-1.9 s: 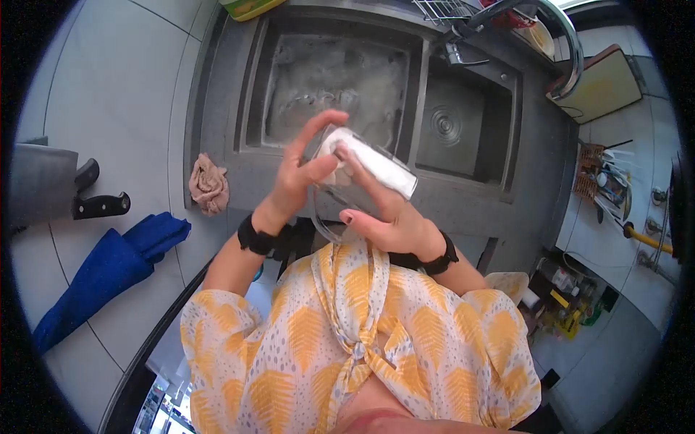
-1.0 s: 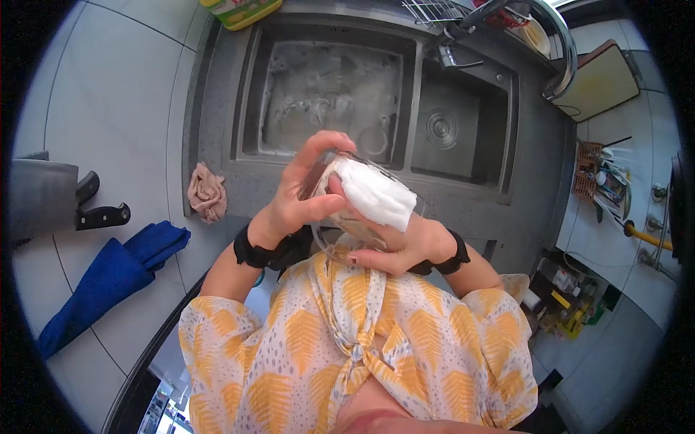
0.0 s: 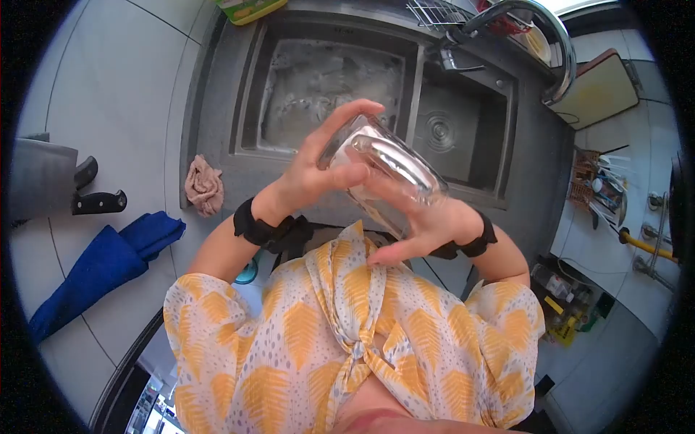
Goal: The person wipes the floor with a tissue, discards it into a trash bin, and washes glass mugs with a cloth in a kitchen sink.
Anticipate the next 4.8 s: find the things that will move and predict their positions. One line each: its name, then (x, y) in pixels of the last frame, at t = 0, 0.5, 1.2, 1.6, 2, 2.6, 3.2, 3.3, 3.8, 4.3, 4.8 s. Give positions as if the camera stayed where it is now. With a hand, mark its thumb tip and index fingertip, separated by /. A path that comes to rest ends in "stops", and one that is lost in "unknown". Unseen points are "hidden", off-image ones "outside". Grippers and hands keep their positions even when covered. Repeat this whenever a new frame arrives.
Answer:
clear glass mug with handle: (382, 167) (384, 163) (384, 168) (396, 159) (392, 175) (420, 175) (409, 170) (405, 167) (406, 168) (403, 175) (400, 181)
white cloth: (383, 163) (389, 160) (391, 170) (379, 163) (401, 176) (421, 173) (408, 167) (403, 165) (401, 169) (399, 174) (393, 180)
left hand: (364, 177)/(369, 103) (366, 146)/(370, 115) (364, 159)/(375, 115) (359, 178)/(374, 122) (367, 139)/(384, 111) (409, 216)/(412, 95) (403, 209)/(398, 94) (400, 203)/(396, 99) (393, 204)/(417, 148) (393, 213)/(415, 173) (391, 218)/(406, 160)
right hand: (384, 259)/(356, 160) (394, 211)/(348, 168) (400, 226)/(359, 187) (420, 206)/(366, 148) (385, 248)/(359, 174) (388, 193)/(381, 137) (375, 206)/(369, 143) (370, 207)/(364, 156) (369, 207)/(359, 182) (372, 222)/(358, 181) (372, 219)/(358, 185)

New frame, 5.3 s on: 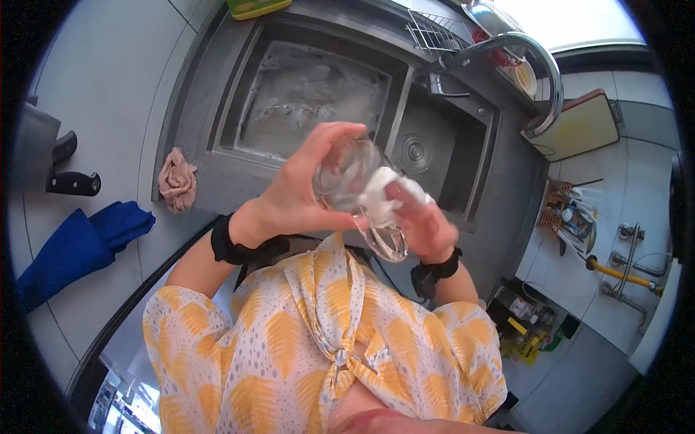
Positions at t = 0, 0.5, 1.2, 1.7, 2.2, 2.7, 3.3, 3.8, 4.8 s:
clear glass mug with handle: (359, 184) (392, 192) (420, 205) (426, 222) (428, 217) (413, 196) (398, 193) (376, 222) (382, 216)
white cloth: (388, 192) (394, 190) (419, 206) (423, 218) (426, 216) (412, 191) (399, 189) (374, 219) (380, 209)
left hand: (363, 218)/(365, 129) (384, 238)/(411, 141) (408, 253)/(437, 151) (406, 255)/(444, 163) (408, 247)/(437, 160) (416, 234)/(420, 128) (389, 236)/(388, 146) (368, 225)/(365, 170) (377, 190)/(377, 152)
right hand: (432, 218)/(384, 187) (461, 215)/(399, 162) (488, 228)/(437, 192) (493, 234)/(445, 206) (493, 232)/(441, 203) (462, 199)/(404, 160) (448, 204)/(386, 163) (396, 281)/(351, 213) (359, 244)/(346, 210)

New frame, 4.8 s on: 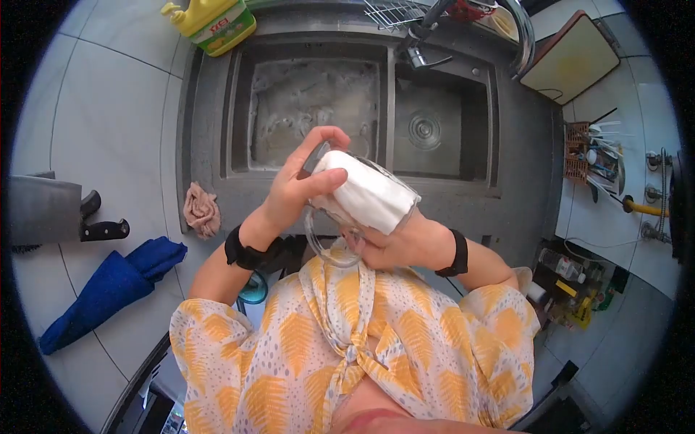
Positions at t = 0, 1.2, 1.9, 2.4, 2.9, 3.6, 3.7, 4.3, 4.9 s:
clear glass mug with handle: (362, 197) (350, 188) (360, 188) (362, 187) (365, 189) (387, 203) (387, 199) (391, 214) (381, 197)
white cloth: (366, 192) (354, 182) (371, 186) (369, 175) (370, 180) (378, 194) (378, 193) (383, 213) (378, 196)
left hand: (342, 173)/(347, 139) (333, 177)/(344, 137) (358, 183)/(357, 137) (351, 175)/(356, 134) (350, 182)/(351, 135) (367, 214)/(375, 150) (367, 212)/(374, 148) (373, 237)/(380, 164) (359, 207)/(365, 140)
right hand: (355, 230)/(331, 200) (347, 237)/(316, 185) (354, 223)/(332, 189) (358, 219)/(333, 177) (370, 231)/(356, 190) (415, 238)/(359, 187) (413, 238)/(358, 193) (432, 279)/(363, 224) (391, 261)/(371, 222)

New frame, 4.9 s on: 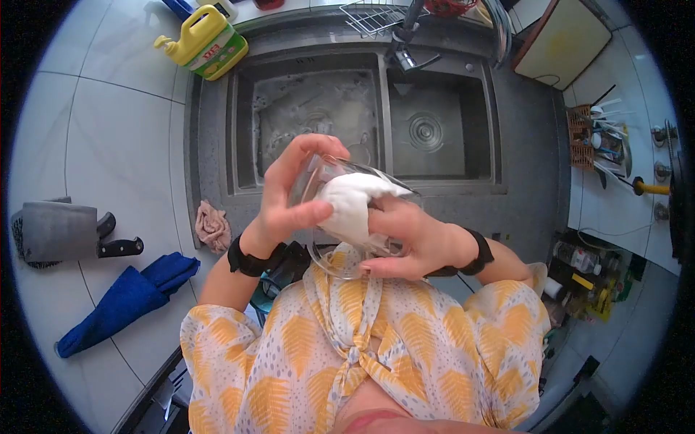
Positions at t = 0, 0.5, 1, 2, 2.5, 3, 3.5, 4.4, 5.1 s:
clear glass mug with handle: (353, 204) (359, 218) (360, 220) (255, 162) (271, 161) (279, 174) (290, 180) stops
white cloth: (353, 203) (358, 207) (363, 206) (293, 167) (306, 132) (285, 156) (294, 159) (306, 182) (345, 143)
left hand: (330, 215)/(336, 151) (337, 205)/(345, 153) (346, 210)/(348, 163) (273, 181)/(237, 135) (289, 180)/(247, 135) (299, 190)/(267, 143) (306, 196)/(283, 149) (307, 205)/(288, 150) (310, 205)/(270, 151)
right hand: (371, 265)/(349, 229) (359, 241)/(344, 223) (364, 236)/(342, 215) (300, 184)/(295, 163) (321, 139)/(312, 133) (276, 161)/(278, 146) (288, 159)/(288, 141) (300, 180)/(296, 156) (340, 131)/(336, 126)

